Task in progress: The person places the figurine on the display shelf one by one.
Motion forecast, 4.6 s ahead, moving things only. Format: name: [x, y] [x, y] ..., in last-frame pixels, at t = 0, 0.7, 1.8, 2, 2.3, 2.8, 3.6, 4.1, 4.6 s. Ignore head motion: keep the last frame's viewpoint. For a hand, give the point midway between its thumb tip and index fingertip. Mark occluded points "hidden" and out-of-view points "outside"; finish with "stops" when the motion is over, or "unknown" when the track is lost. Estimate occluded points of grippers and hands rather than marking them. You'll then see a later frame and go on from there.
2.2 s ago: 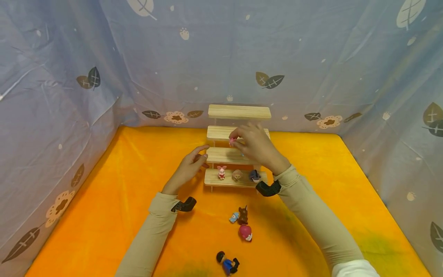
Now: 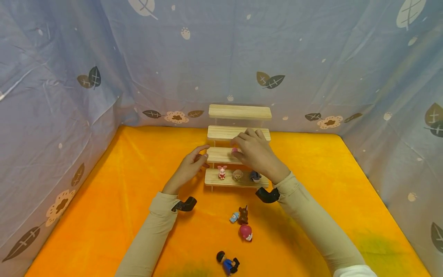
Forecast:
right hand: [232, 150] [228, 168] [229, 203] [229, 207] [229, 214] [231, 217] [240, 212] [246, 214] [246, 219]

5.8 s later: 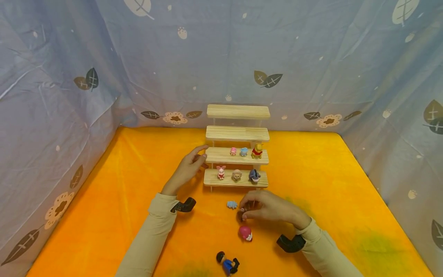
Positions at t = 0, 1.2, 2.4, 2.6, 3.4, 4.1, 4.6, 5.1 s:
dark brown animal figurine: [244, 211] [246, 200] [248, 169] [250, 163] [258, 137] [263, 119] [260, 123] [258, 128]
right hand: [242, 215] [245, 199] [248, 167] [250, 160] [258, 132] [262, 113] [259, 117] [257, 122]

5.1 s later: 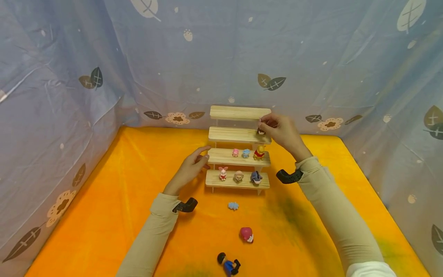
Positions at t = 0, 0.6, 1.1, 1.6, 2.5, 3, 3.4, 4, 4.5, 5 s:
right hand: [260, 124] [260, 126] [261, 124] [270, 113] [251, 155] [240, 176] [234, 189] [230, 208] [231, 215] [233, 214]

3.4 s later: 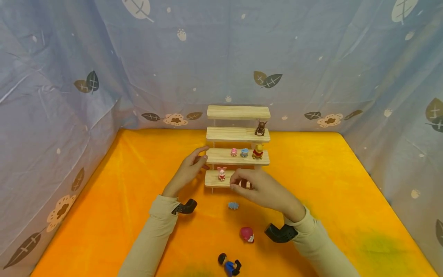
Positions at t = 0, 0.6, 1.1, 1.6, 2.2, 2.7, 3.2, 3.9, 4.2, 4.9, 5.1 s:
small light blue figurine: [233, 205] [233, 205] hidden hidden [221, 208] [222, 194] [227, 180] [232, 176] [233, 173] [236, 159] [236, 156]
right hand: [232, 189] [228, 208] [230, 215] [232, 214] [218, 213] [220, 198] [227, 180] [231, 175] [235, 175] [236, 160] [235, 156]

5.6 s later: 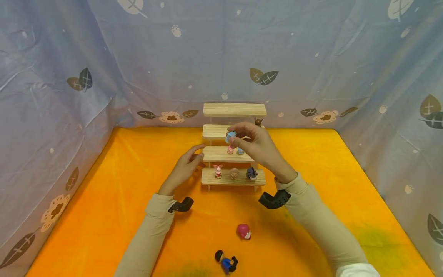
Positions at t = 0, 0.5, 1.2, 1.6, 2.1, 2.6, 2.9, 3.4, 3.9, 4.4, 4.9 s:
small light blue figurine: [230, 136] [226, 128] [219, 135] [219, 140] [217, 145] [217, 147] stops
right hand: [230, 135] [224, 129] [217, 137] [216, 142] [216, 146] [215, 149] [215, 150] [215, 149] [216, 144] [229, 156] [236, 184]

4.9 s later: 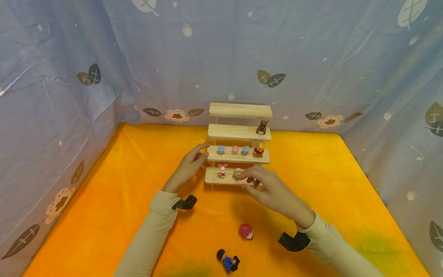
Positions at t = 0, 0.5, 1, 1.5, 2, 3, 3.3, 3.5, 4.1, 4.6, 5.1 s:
round magenta and white figurine: [246, 231] [246, 231] [246, 231] [245, 230] [246, 232] [241, 220] [242, 220] [242, 220] [242, 220] [242, 219] [243, 212]
right hand: [241, 185] [243, 204] [245, 219] [245, 231] [246, 238] [240, 223] [241, 223] [242, 220] [241, 221] [244, 219] [244, 213]

